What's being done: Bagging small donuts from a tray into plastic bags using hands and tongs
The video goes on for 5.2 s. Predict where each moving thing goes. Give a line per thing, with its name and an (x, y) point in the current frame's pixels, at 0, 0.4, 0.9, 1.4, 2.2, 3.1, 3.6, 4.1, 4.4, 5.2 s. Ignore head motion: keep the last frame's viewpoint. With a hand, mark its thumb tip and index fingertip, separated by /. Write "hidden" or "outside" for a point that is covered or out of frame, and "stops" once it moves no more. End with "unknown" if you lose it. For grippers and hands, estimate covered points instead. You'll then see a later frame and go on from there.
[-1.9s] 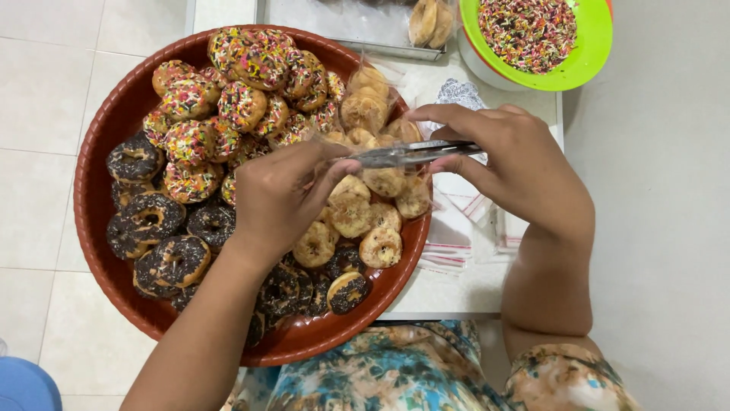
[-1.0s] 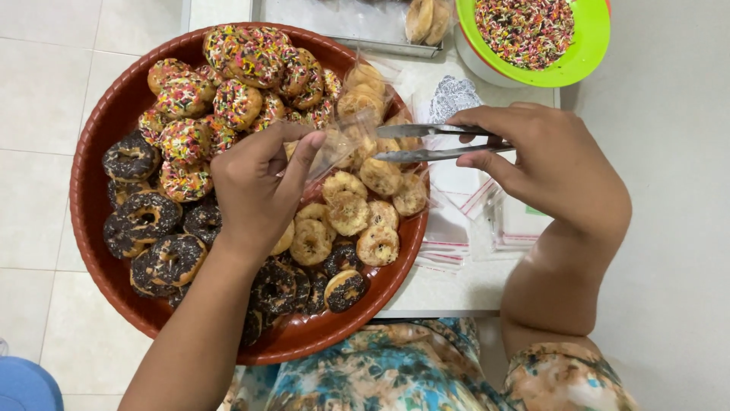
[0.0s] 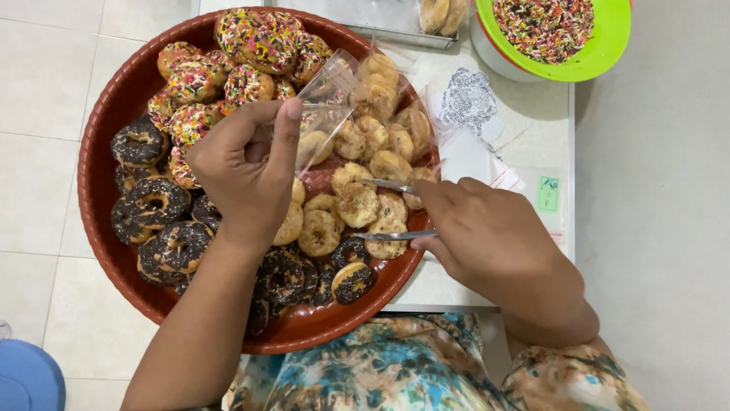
metal tongs: (416, 213) (403, 207) (398, 180) (404, 206) (499, 165) (503, 140) (501, 137) (483, 150) (482, 147) (487, 144)
clear plastic bag: (321, 111) (322, 110) (328, 111) (328, 125) (336, 121) (343, 123) (344, 125) (348, 130) (346, 128) (345, 121)
small golden donut: (358, 204) (358, 203) (352, 178) (347, 181) (412, 153) (398, 99) (395, 102) (389, 126) (389, 125) (398, 117)
left hand: (293, 103)/(293, 115) (295, 104)/(295, 119) (296, 106)/(299, 118) (314, 113)/(316, 106) (315, 116)/(316, 98) (321, 117)/(319, 99) (316, 115)/(322, 105) (319, 118)/(322, 108) (325, 120)/(327, 108) (330, 133)/(330, 124)
right hand: (417, 243)/(418, 190) (401, 235)/(419, 207) (414, 206)/(403, 166) (395, 231)/(412, 187) (510, 205)/(512, 138) (482, 171)/(524, 102) (482, 167)/(523, 105) (479, 177)/(505, 124) stops

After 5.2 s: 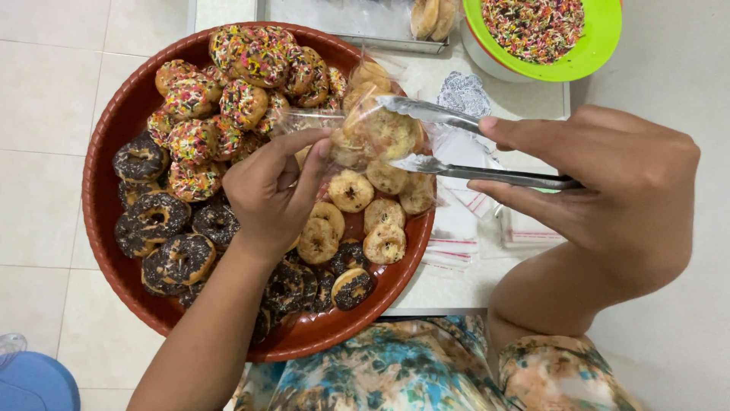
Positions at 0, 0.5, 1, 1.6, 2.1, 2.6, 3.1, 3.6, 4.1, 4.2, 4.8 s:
metal tongs: (477, 148) (465, 154) (473, 156) (478, 162) (475, 161) (462, 159) (456, 159) (446, 165) (472, 159) (488, 157) (471, 25)
clear plastic bag: (336, 131) (336, 137) (336, 137) (338, 139) (335, 140) (331, 141) (334, 150) (340, 160) (344, 157) (343, 156) (339, 138)
small golden donut: (381, 129) (372, 139) (377, 140) (380, 148) (378, 149) (375, 146) (376, 152) (370, 162) (366, 162) (362, 158) (350, 130)
left hand: (323, 143)/(322, 134) (319, 144)/(316, 136) (332, 150)/(324, 141) (326, 148)/(324, 145) (336, 152)/(333, 147) (343, 153)/(339, 150) (365, 165)/(329, 106) (363, 176)/(343, 156) (360, 176)/(343, 162) (355, 172)/(341, 158) (344, 146)/(325, 135)
right hand: (469, 182)/(494, 127) (464, 182)/(485, 134) (466, 194)/(488, 130) (473, 204)/(489, 138) (472, 198)/(489, 139) (461, 195)/(476, 139) (462, 191)/(470, 138) (458, 189)/(457, 150) (481, 190)/(479, 140) (495, 189)/(496, 138) (483, 51)/(453, 72)

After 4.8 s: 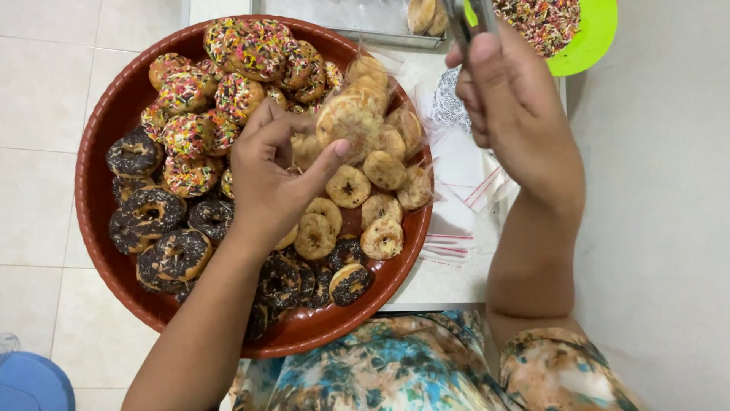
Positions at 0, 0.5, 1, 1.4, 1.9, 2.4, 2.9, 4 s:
metal tongs: (470, 17) (396, 53) (390, 55) (387, 63) (387, 78) (388, 74) (388, 76) (390, 83)
clear plastic bag: (336, 132) (334, 124) (340, 126) (349, 133) (356, 140) (365, 153) (374, 159) (377, 163)
small golden donut: (348, 123) (337, 110) (341, 110) (350, 123) (356, 135) (363, 153) (379, 165) (380, 170)
left hand: (342, 140)/(322, 130) (332, 133)/(312, 126) (340, 135)/(315, 126) (352, 145)/(325, 127) (357, 150)/(334, 133) (362, 157)/(341, 139) (357, 152)/(349, 145) (363, 168)/(341, 173)
right hand: (482, 43)/(451, 66) (356, 146)/(386, 118) (365, 125)/(384, 124) (379, 127)/(401, 132) (383, 138)/(404, 136) (384, 138)/(407, 137) (386, 145)/(403, 136) (396, 146)/(393, 132)

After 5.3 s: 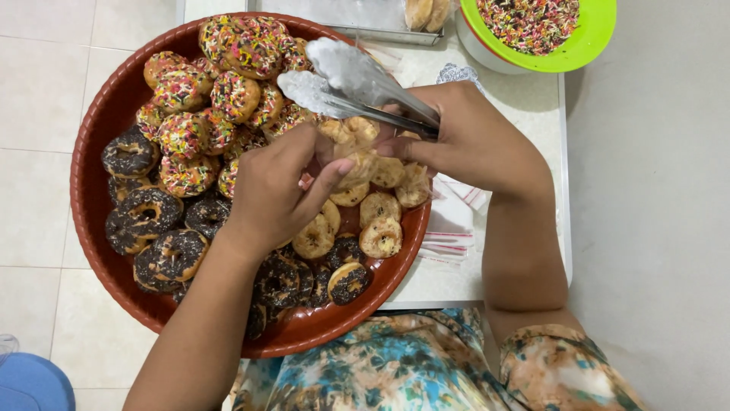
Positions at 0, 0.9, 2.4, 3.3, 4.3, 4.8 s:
metal tongs: (367, 94) (381, 90) (387, 77) (378, 79) (381, 70) (385, 63)
clear plastic bag: (356, 162) (370, 164) (375, 162) (369, 165) (370, 150) (372, 153)
small golden donut: (356, 168) (372, 172) (377, 171) (370, 171) (371, 157) (376, 164)
left hand: (348, 161)/(319, 167) (354, 168)/(330, 161) (354, 171)/(333, 161) (362, 184)/(339, 164) (361, 174)/(334, 148) (356, 175)/(327, 162)
right hand: (376, 153)/(392, 144) (388, 153)/(406, 143) (385, 147)/(406, 142) (379, 168)/(386, 141) (383, 132)/(398, 133) (387, 128)/(400, 131)

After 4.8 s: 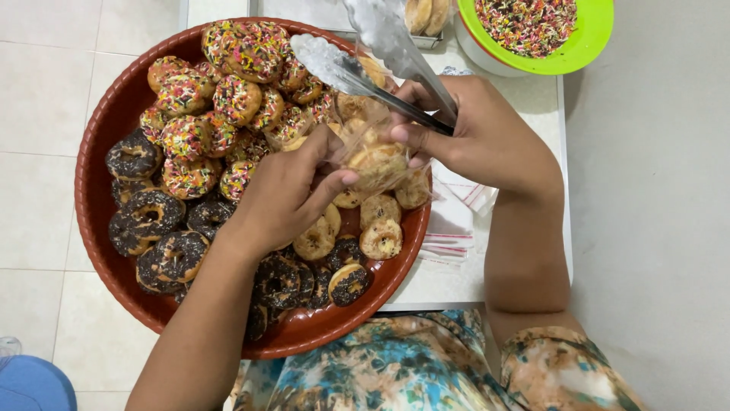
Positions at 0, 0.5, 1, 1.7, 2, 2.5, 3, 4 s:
metal tongs: (383, 66) (387, 62) (372, 75) (362, 68) (457, 45) (451, 51) (448, 52) (439, 56)
clear plastic bag: (372, 155) (373, 149) (362, 152) (346, 159) (299, 137) (301, 155) stops
small golden donut: (375, 166) (376, 160) (365, 159) (344, 171) (297, 150) (303, 160) stops
left hand: (356, 177)/(328, 164) (345, 165)/(326, 170) (345, 166)/(325, 171) (329, 154)/(320, 166) (292, 141)/(272, 153) (271, 163)/(258, 158) (271, 161)/(260, 174) (281, 165)/(270, 171)
right hand: (386, 130)/(399, 133) (392, 126)/(402, 122) (376, 156)/(380, 128) (364, 136)/(387, 130) (415, 99)/(426, 94) (410, 106)/(420, 100) (411, 108)/(419, 102) (412, 113)/(419, 107)

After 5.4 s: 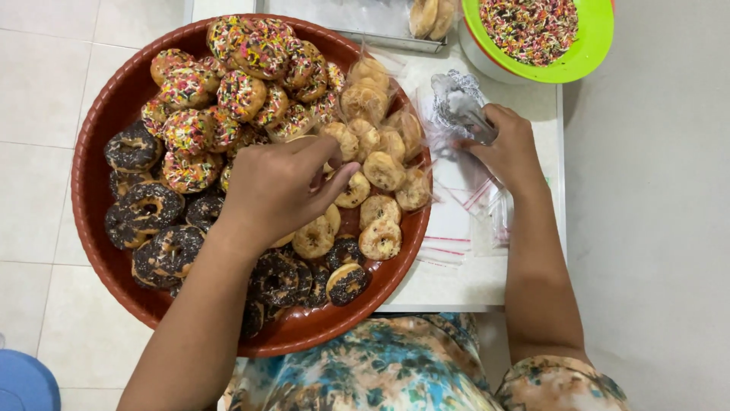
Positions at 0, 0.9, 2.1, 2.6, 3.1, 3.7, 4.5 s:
metal tongs: (465, 112) (465, 111) (592, 90) (569, 101) (429, 66) (363, 100) (378, 83)
clear plastic bag: (447, 143) (444, 137) (476, 112) (404, 115) (311, 110) (356, 164) (367, 156)
left hand: (353, 163)/(326, 171) (357, 170)/(334, 172) (371, 184)/(335, 179) (387, 210)/(344, 189) (317, 136)/(347, 137) (361, 173)/(371, 167) (370, 173)/(346, 177)
right hand: (451, 144)/(489, 138) (452, 147)/(478, 139) (514, 96)/(541, 111) (464, 116)/(496, 126) (398, 126)/(417, 133) (367, 156)/(380, 147) (376, 124)/(411, 141)

